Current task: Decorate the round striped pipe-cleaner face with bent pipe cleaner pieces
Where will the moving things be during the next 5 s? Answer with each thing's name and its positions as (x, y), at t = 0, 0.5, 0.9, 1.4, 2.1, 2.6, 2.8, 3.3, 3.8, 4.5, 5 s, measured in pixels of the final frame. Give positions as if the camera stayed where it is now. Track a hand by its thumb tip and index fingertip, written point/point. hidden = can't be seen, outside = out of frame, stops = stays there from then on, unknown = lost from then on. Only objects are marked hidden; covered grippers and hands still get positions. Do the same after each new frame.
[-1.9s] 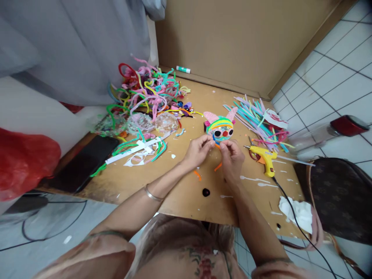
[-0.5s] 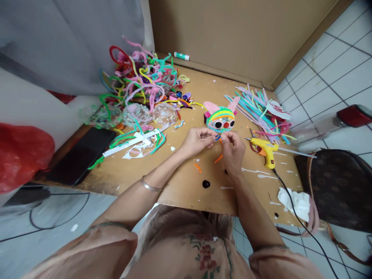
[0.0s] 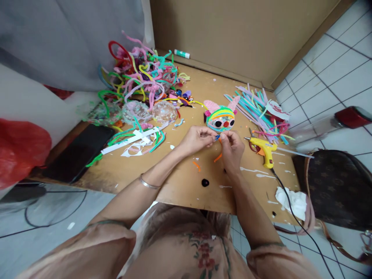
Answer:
small blue pipe cleaner piece: (217, 137) (218, 133) (214, 131) (212, 126) (213, 127) stops
left hand: (219, 139)/(217, 139) (217, 137)/(218, 133) (211, 130)/(211, 127) (208, 122)/(207, 121) (214, 126)/(210, 128) (214, 127)/(212, 127) (214, 127)/(212, 128) (215, 132)/(216, 127) (212, 131)/(216, 130) (210, 126)/(212, 125) (212, 131)/(216, 130)
right hand: (223, 134)/(221, 139) (223, 133)/(221, 137) (219, 133)/(217, 135) (217, 127)/(216, 128) (214, 130)/(213, 131) (213, 128)/(216, 127) (213, 130)/(214, 130) (217, 130)/(216, 131) (216, 131)/(214, 133) stops

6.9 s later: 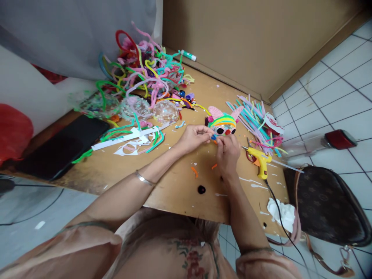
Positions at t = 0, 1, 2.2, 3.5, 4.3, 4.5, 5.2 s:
left hand: (213, 135)/(213, 135) (213, 139)/(218, 140) (212, 132)/(208, 128) (212, 131)/(212, 130) (212, 131)/(211, 130) (212, 132)/(211, 132) (209, 131)/(207, 129)
right hand: (218, 139)/(214, 141) (218, 139)/(214, 140) (222, 130)/(232, 113) (223, 129)/(225, 122) (218, 131)/(217, 130) stops

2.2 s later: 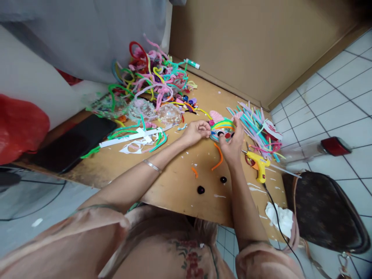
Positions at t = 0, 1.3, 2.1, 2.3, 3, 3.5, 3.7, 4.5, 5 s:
left hand: (212, 134)/(209, 130) (212, 134)/(213, 133) (212, 134)/(211, 133) (212, 135)/(212, 134) (210, 134)/(207, 132) (213, 135)/(208, 131) (213, 135)/(210, 134) (213, 138)/(214, 137) (211, 136)/(209, 135)
right hand: (222, 133)/(232, 117) (223, 132)/(225, 126) (219, 134)/(217, 133) (219, 133)/(217, 133) (218, 134)/(217, 133) (218, 133)/(218, 133) (218, 133)/(218, 134) (218, 133)/(218, 133) (219, 133)/(217, 130)

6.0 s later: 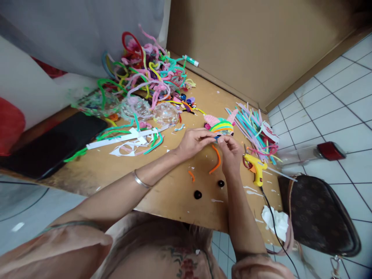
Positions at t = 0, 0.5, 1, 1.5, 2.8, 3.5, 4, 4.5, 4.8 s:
left hand: (215, 139)/(217, 139) (215, 140)/(215, 143) (210, 129)/(205, 140) (214, 137)/(211, 143) (210, 138)/(210, 144) (213, 139)/(212, 140) (208, 137)/(209, 138) (210, 135)/(212, 136) (210, 134)/(212, 136)
right hand: (220, 139)/(218, 143) (218, 138)/(217, 143) (221, 137)/(220, 143) (217, 139)/(215, 143) (216, 139)/(215, 142) (216, 139)/(215, 143) (222, 138)/(222, 135) (216, 138)/(218, 132) (215, 137)/(215, 133)

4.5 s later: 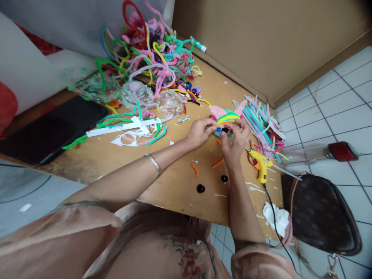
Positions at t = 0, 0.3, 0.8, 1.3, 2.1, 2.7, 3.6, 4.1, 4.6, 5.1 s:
small blue pipe cleaner piece: (219, 129) (219, 129) (219, 128) (217, 131) (218, 130) (219, 130) (218, 129) (215, 127) (213, 125) (216, 128)
right hand: (223, 132)/(224, 126) (222, 131)/(222, 127) (222, 131)/(222, 127) (222, 128)/(223, 130) (222, 130)/(224, 130) (222, 132)/(224, 128) (238, 131)/(243, 127) (229, 133)/(234, 127) stops

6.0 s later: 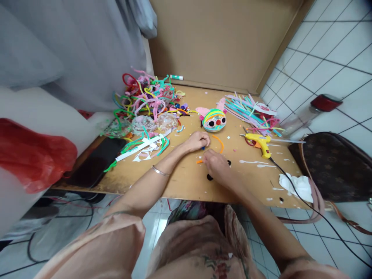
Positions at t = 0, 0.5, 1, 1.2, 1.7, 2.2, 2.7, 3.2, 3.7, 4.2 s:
short orange pipe cleaner piece: (200, 162) (210, 131) (210, 133) (210, 133) (213, 131) (212, 133) (213, 143) (200, 152) (213, 134) (214, 134)
left hand: (204, 144)/(206, 147) (212, 131)/(209, 135) (211, 131)/(208, 135) (210, 130)/(207, 135) (216, 133)/(213, 133) (215, 134)/(211, 134) (212, 132)/(210, 132) (206, 128)/(204, 129) (213, 131)/(211, 137) (215, 133)/(212, 134)
right hand: (207, 158)/(204, 161) (212, 131)/(210, 135) (212, 135)/(207, 137) (213, 136)/(208, 138) (214, 135)/(213, 140) (211, 137)/(211, 143) (214, 136)/(211, 139) (205, 149)/(200, 151) (214, 136)/(216, 138) (213, 135)/(214, 138)

